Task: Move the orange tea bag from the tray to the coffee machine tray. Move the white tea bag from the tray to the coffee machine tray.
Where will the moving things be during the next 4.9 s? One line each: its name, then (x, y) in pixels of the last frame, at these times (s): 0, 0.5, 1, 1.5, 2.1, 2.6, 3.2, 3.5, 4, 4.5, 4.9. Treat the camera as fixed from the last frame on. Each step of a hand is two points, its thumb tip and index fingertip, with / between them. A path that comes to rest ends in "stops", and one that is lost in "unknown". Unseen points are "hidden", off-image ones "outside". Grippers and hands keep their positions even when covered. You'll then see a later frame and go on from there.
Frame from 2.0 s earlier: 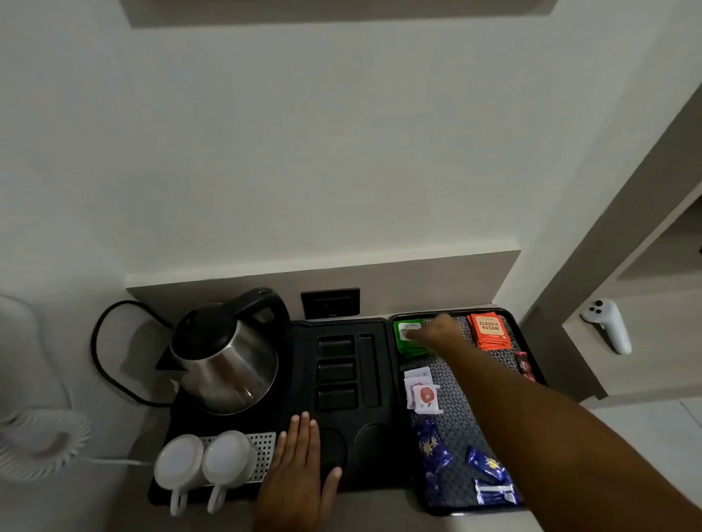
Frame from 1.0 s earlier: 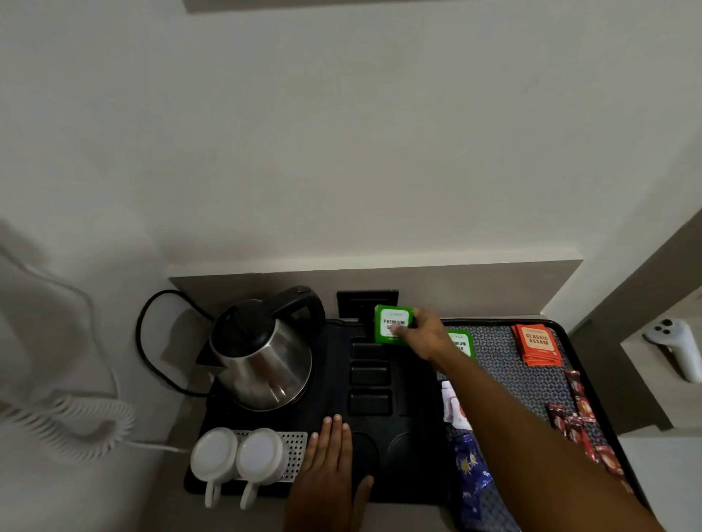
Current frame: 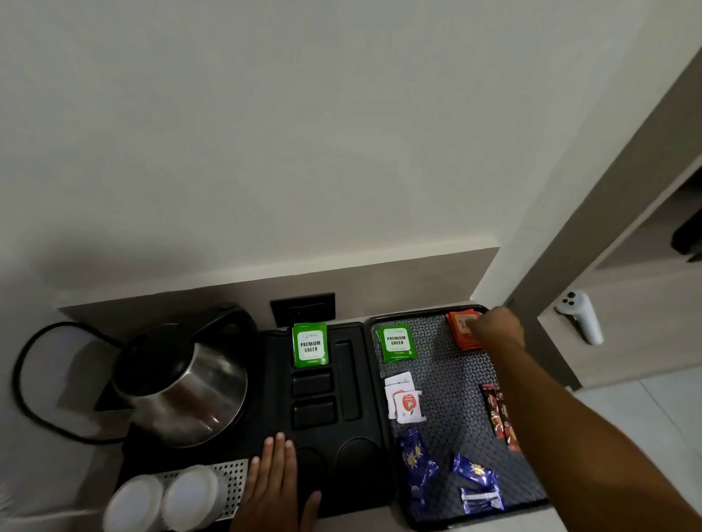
orange tea bag: (465, 327) (457, 327) (456, 327) (354, 341) (308, 371) stops
white sachets with red logo: (405, 399) (405, 399) (405, 399) (405, 399) (405, 399) (405, 399) (397, 403) (396, 404) (323, 393) (315, 408) (315, 407)
left hand: (317, 479)/(293, 429) (317, 481)/(291, 430) (318, 482)/(291, 431) (314, 495)/(287, 450) stops
right hand: (475, 325)/(487, 329) (458, 328)/(470, 325) (451, 331)/(469, 321) (354, 350)/(363, 349) (321, 374)/(322, 362) (414, 384)/(430, 369) (406, 415)/(404, 385) (401, 414)/(397, 389) (324, 398)/(322, 386) (318, 392)/(317, 396) (421, 425)/(428, 419)

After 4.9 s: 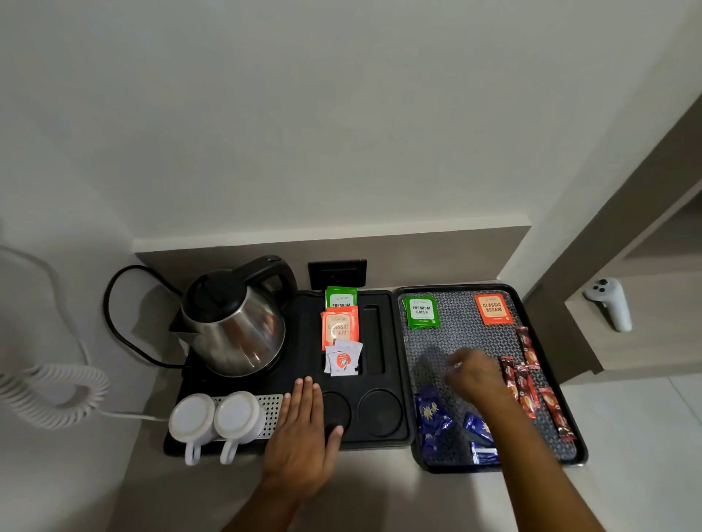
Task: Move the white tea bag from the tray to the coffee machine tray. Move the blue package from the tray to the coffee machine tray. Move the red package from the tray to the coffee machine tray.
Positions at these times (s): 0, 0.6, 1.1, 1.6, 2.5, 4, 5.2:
blue packet: (430, 409) (421, 399) (383, 313) (373, 310) stops
blue packet: (429, 440) (429, 440) (429, 440) (429, 440) (369, 315) stops
red stick sachet: (509, 376) (509, 376) (509, 376) (509, 376) (509, 376) (502, 372) (372, 354)
red stick sachet: (526, 390) (526, 390) (526, 390) (526, 390) (526, 390) hidden (399, 356)
right hand: (440, 383)/(446, 379) (414, 413)/(433, 413) (378, 319)/(389, 322) (416, 351)/(426, 350) (366, 317)/(369, 323) (491, 389)/(514, 383) (394, 338)/(397, 342)

